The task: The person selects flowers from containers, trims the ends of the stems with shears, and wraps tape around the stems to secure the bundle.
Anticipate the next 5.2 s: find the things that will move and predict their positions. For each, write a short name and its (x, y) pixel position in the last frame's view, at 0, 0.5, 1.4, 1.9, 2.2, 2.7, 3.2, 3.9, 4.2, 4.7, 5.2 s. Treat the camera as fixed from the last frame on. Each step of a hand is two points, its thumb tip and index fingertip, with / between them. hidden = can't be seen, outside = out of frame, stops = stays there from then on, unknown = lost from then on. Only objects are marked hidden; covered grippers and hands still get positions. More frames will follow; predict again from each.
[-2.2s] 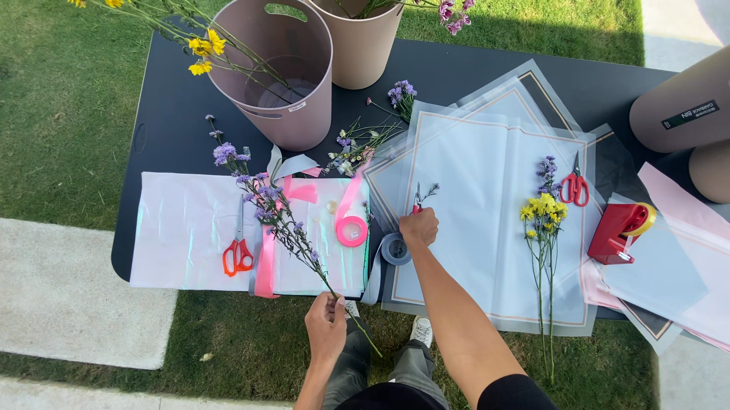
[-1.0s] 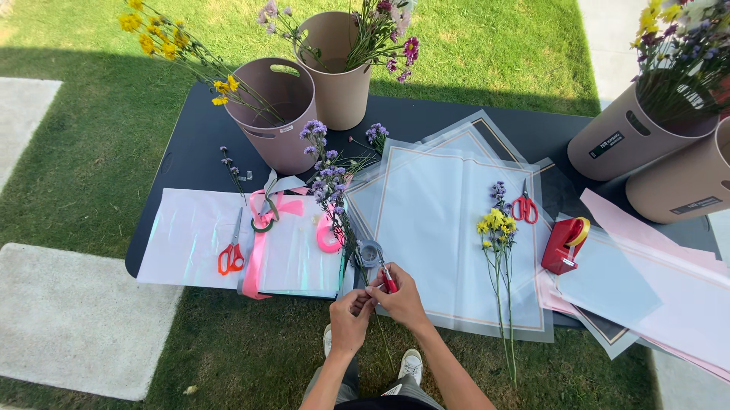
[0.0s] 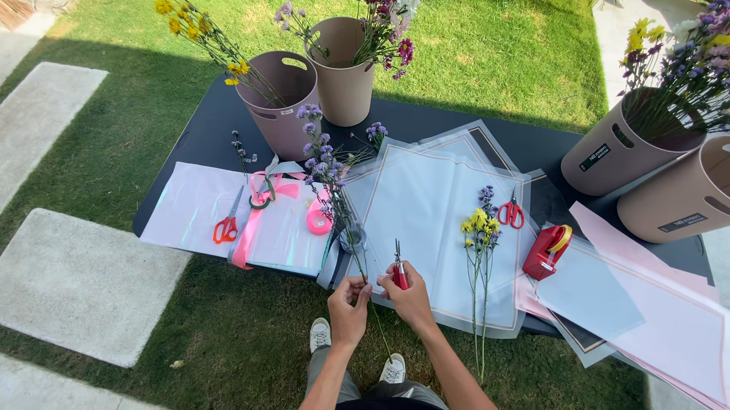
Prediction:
long purple aster stem: (340, 216) (361, 213) (345, 200) (345, 205) (350, 204) (330, 214) (308, 211) (319, 208) (334, 197) (340, 180) (323, 182)
red-handled cutting pliers: (399, 269) (389, 268) (380, 271) (376, 274) (378, 271) (381, 259) (373, 234) (355, 226) (345, 234) (341, 235) (330, 247)
small purple flower sprig: hidden hidden hidden hidden hidden (351, 218) (353, 223) (338, 211) hidden hidden hidden
left hand: (371, 285)/(369, 282) (371, 286)/(369, 285) (364, 278)/(363, 280) (361, 269)/(364, 272) (362, 264)/(367, 269) (342, 271)/(344, 272) (315, 282)/(316, 283) (313, 273)/(315, 277) (319, 269)/(324, 271) (329, 258)/(334, 263) (325, 228)/(329, 233)
right hand: (379, 276)/(389, 275) (370, 278)/(380, 274) (367, 266)/(380, 286) (365, 271)/(375, 292) (366, 268)/(376, 289) (372, 260)/(376, 278) (382, 244)/(379, 234) (348, 240)/(352, 237) (330, 240)/(335, 236) (332, 234)/(333, 227) (320, 245)/(322, 237)

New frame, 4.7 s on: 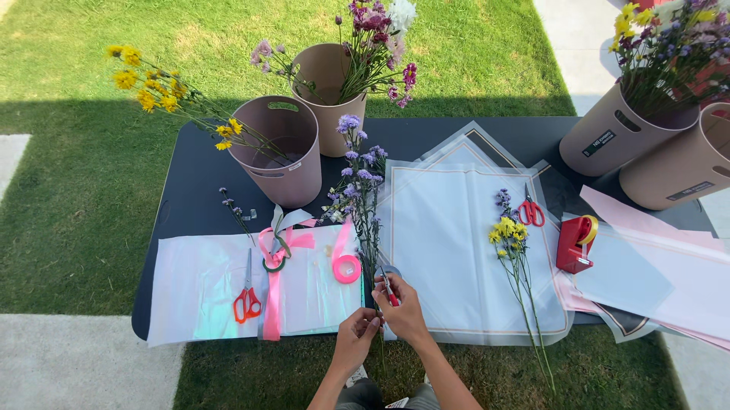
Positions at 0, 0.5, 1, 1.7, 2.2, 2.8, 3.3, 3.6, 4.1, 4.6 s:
long purple aster stem: (366, 228) (352, 236) (348, 244) (422, 249) (492, 267) (514, 273) (511, 271) (509, 274) (518, 283) (511, 284)
red-handled cutting pliers: (389, 292) (384, 309) (425, 290) (430, 299) stops
left hand: (378, 316)/(382, 318) (368, 286)/(372, 289) (363, 295)/(363, 290) (421, 313)/(417, 314) (497, 333)/(495, 330) (530, 339)/(520, 334) (524, 336)/(514, 330) (521, 339)/(510, 332) (531, 348)/(517, 339) (519, 350)/(515, 344)
right hand: (376, 291)/(373, 282) (369, 308)/(366, 296) (414, 298)/(435, 291) (422, 313)/(425, 308) (502, 333)/(499, 328) (531, 335)/(525, 334) (547, 321)/(542, 314) (563, 313)/(553, 311) (533, 340)/(526, 329) (528, 351)/(522, 349)

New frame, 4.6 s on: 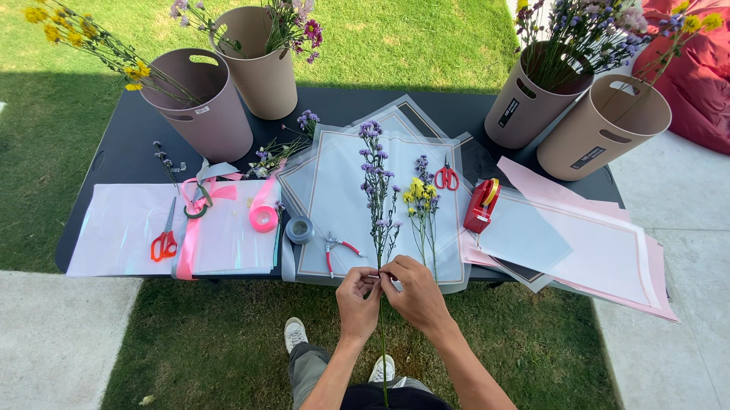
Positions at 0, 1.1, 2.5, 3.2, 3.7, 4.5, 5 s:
long purple aster stem: (379, 216) (372, 216) (366, 205) (366, 225) (389, 242) (410, 224) (434, 229)
left hand: (383, 277)/(381, 272) (382, 275)/(375, 271) (360, 268)/(357, 268) (350, 279)/(347, 279) (372, 295)/(371, 288) (402, 291)/(399, 284) (419, 299)/(416, 291)
right hand: (384, 274)/(381, 273) (390, 273)/(387, 274) (398, 283)/(395, 284) (385, 292)/(385, 293) (395, 313)/(393, 305) (421, 304)/(417, 294) (434, 268)/(434, 267)

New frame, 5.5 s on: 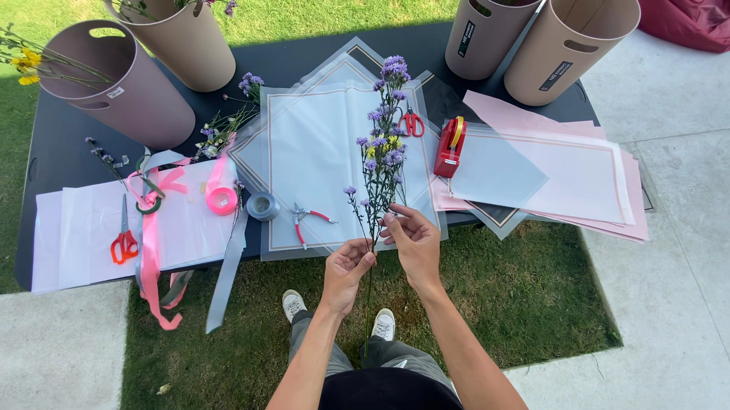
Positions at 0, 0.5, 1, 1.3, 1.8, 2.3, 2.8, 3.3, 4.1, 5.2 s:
long purple aster stem: (379, 188) (366, 172) (353, 165) (370, 163) (362, 166) (358, 161) (376, 166) (377, 167) (365, 181) (361, 188)
left hand: (375, 253)/(372, 243) (368, 240)/(365, 229) (366, 235)/(363, 224) (375, 237)/(371, 226) (373, 236)/(369, 227) (366, 231)/(362, 224) (380, 239)/(376, 234) (381, 245)/(372, 240) (369, 246)/(370, 240) (367, 254)/(368, 248)
right hand: (385, 215)/(386, 210) (370, 218)/(372, 214) (375, 213)/(373, 211) (376, 207)/(374, 205) (376, 217)/(373, 222) (386, 250)/(380, 246) (378, 227)/(378, 222) (378, 232)/(380, 238) (388, 271)/(385, 263) (371, 249)/(371, 244)

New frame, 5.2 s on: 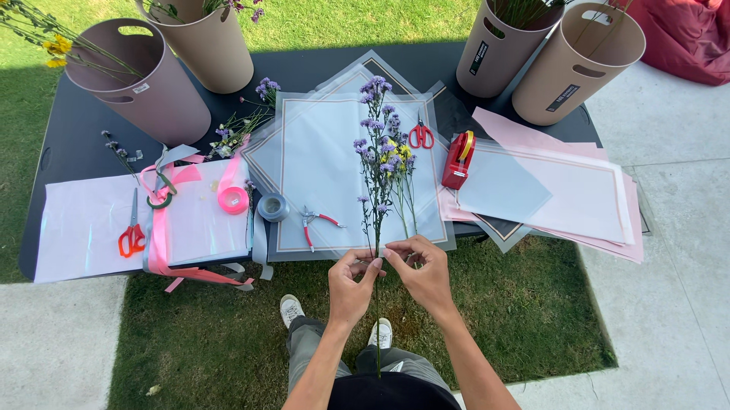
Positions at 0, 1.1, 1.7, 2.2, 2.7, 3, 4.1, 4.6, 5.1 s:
long purple aster stem: (378, 194) (372, 190) (382, 190) (391, 188) (388, 189) (379, 191) (389, 183) (390, 184) (395, 182)
right hand: (385, 253)/(385, 248) (375, 239)/(378, 237) (385, 234)/(390, 233) (384, 236)/(383, 228) (388, 240)/(385, 239) (396, 270)/(391, 264) (391, 228)/(391, 228) (400, 258)/(400, 247) (399, 229)/(395, 231)

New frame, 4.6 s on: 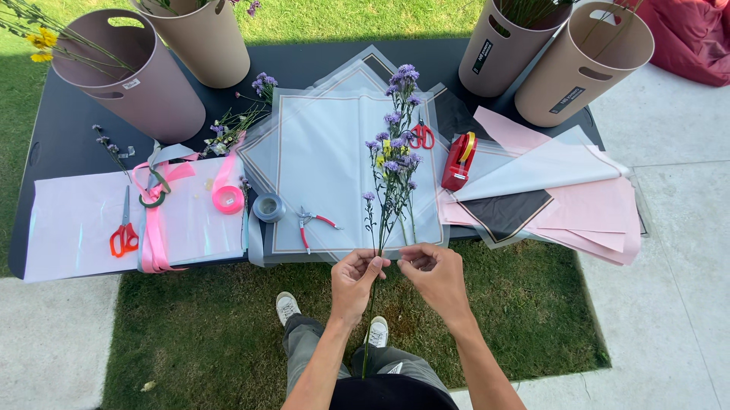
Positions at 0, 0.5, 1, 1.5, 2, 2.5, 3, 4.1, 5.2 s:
long purple aster stem: (389, 188) (394, 186) (402, 185) (388, 182) (394, 191) (380, 183) (374, 176) (206, 207) (187, 221)
left hand: (381, 256)/(383, 254) (385, 260)/(388, 257) (386, 261)/(390, 258) (379, 259)/(383, 256) (382, 264)/(383, 262) (378, 260)/(381, 258) (372, 255)/(375, 254) (270, 242)/(269, 243) (260, 231)/(252, 236)
right hand: (398, 265)/(398, 253) (398, 237)/(394, 239) (399, 238)/(393, 237) (403, 253)/(396, 251) (383, 236)/(384, 235) (379, 240)/(380, 239) (387, 228)/(388, 233) (277, 262)/(276, 256) (317, 238)/(332, 229)

